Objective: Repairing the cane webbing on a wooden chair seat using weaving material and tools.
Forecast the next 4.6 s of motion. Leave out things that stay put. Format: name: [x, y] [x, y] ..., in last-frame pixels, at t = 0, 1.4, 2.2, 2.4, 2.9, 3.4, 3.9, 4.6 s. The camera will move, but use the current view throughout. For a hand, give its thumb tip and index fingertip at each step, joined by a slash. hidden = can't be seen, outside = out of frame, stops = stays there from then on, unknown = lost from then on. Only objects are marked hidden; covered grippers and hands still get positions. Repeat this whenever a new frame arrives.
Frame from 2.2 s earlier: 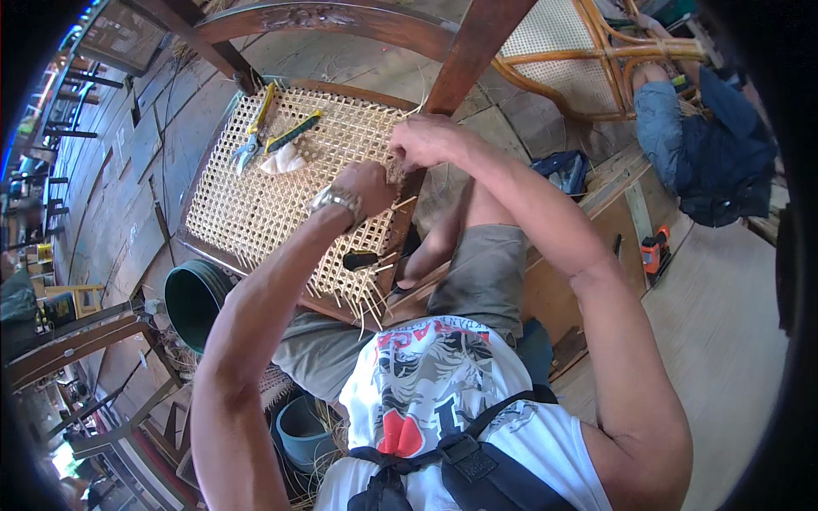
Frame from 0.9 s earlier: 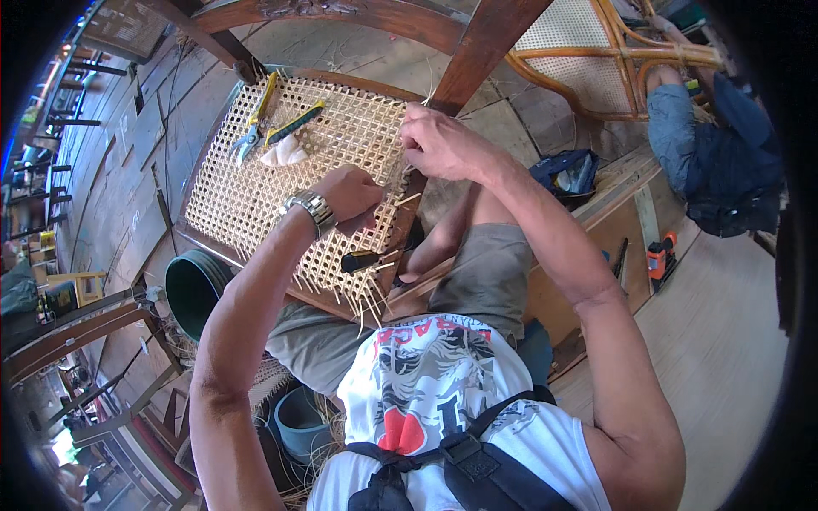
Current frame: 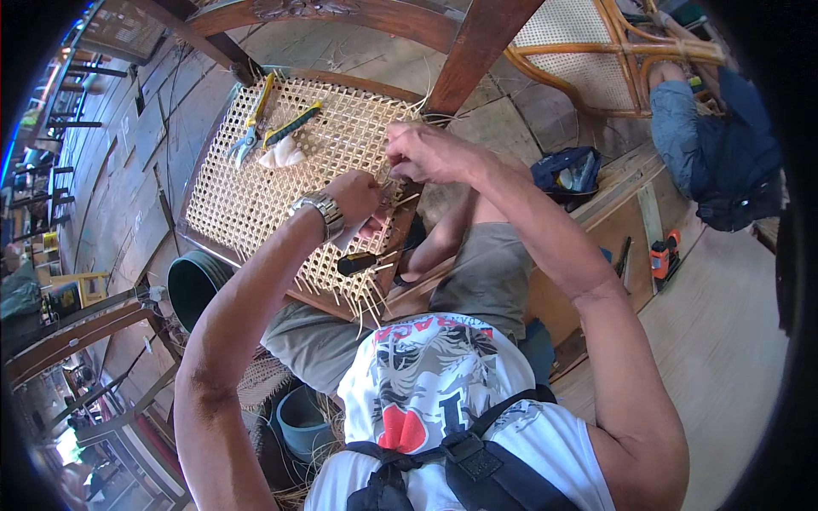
thin cane strand: [387, 183] [377, 172] [324, 202] [312, 210] [284, 228] [234, 249] [431, 160] [374, 183]
small metal weaving tool: [348, 235] [348, 227] hidden hidden hidden hidden [297, 200] hidden
left hand: [383, 188]/[377, 207] [374, 193]/[364, 208] [219, 260]/[214, 280] [230, 265]/[232, 283] [228, 251]/[239, 244] [225, 252]/[238, 247] [298, 213]/[307, 212] [359, 208]/[356, 224]
right hand: [400, 171]/[402, 161] [390, 153]/[397, 148] [404, 164]/[387, 151] [369, 197]/[359, 187] [349, 200]/[351, 202] [234, 253]/[243, 252] [499, 104]/[496, 110] [394, 161]/[395, 162]

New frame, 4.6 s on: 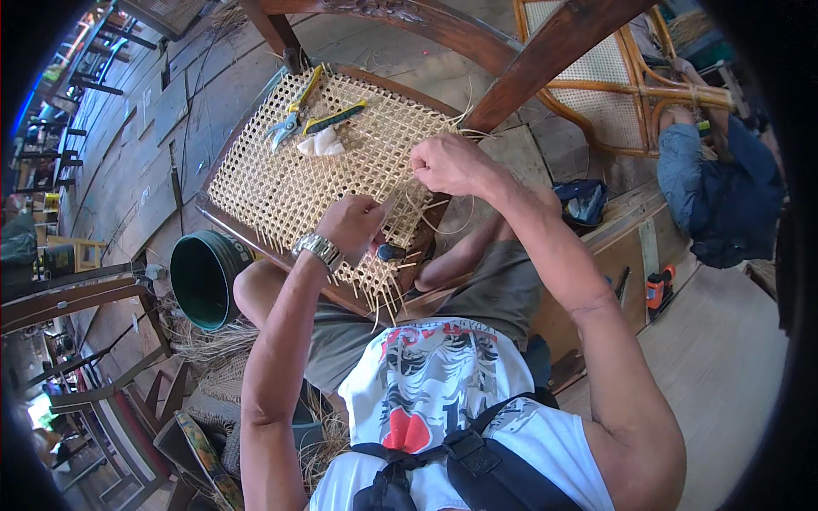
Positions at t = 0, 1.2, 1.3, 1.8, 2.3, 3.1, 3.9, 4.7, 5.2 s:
thin cane strand: [401, 188] [351, 206] [351, 200] [383, 193] [390, 181] [386, 190] [389, 193] [386, 188] [383, 185]
left hand: [384, 210]/[377, 225] [352, 213]/[333, 225] [344, 211]/[328, 224] [369, 206]/[361, 216] [378, 210]/[368, 211] [378, 209]/[370, 215] [380, 209]/[373, 216] [246, 233]/[231, 256] [365, 210]/[345, 211]
right hand: [424, 170]/[424, 171] [355, 195]/[361, 199] [358, 197]/[366, 203] [401, 182]/[406, 179] [404, 175]/[406, 172] [399, 184]/[403, 182] [400, 184]/[405, 183] [410, 177]/[414, 161] [397, 181]/[407, 186]

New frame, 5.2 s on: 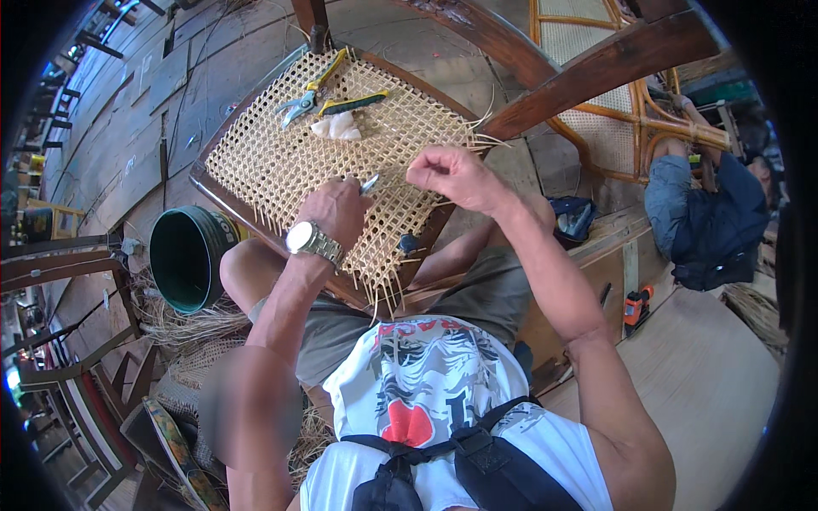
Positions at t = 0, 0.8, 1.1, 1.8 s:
thin cane strand: [396, 176] [350, 193] [315, 192] [394, 150]
small metal weaving tool: [369, 184] [272, 198] [211, 202] [372, 161]
left hand: [372, 199]/[350, 198] [276, 206]/[252, 215] [239, 207]/[229, 212] [398, 187]/[360, 178]
right hand: [411, 174]/[419, 181] [426, 189]/[423, 180] [393, 179]/[391, 168] [421, 146]/[418, 147]

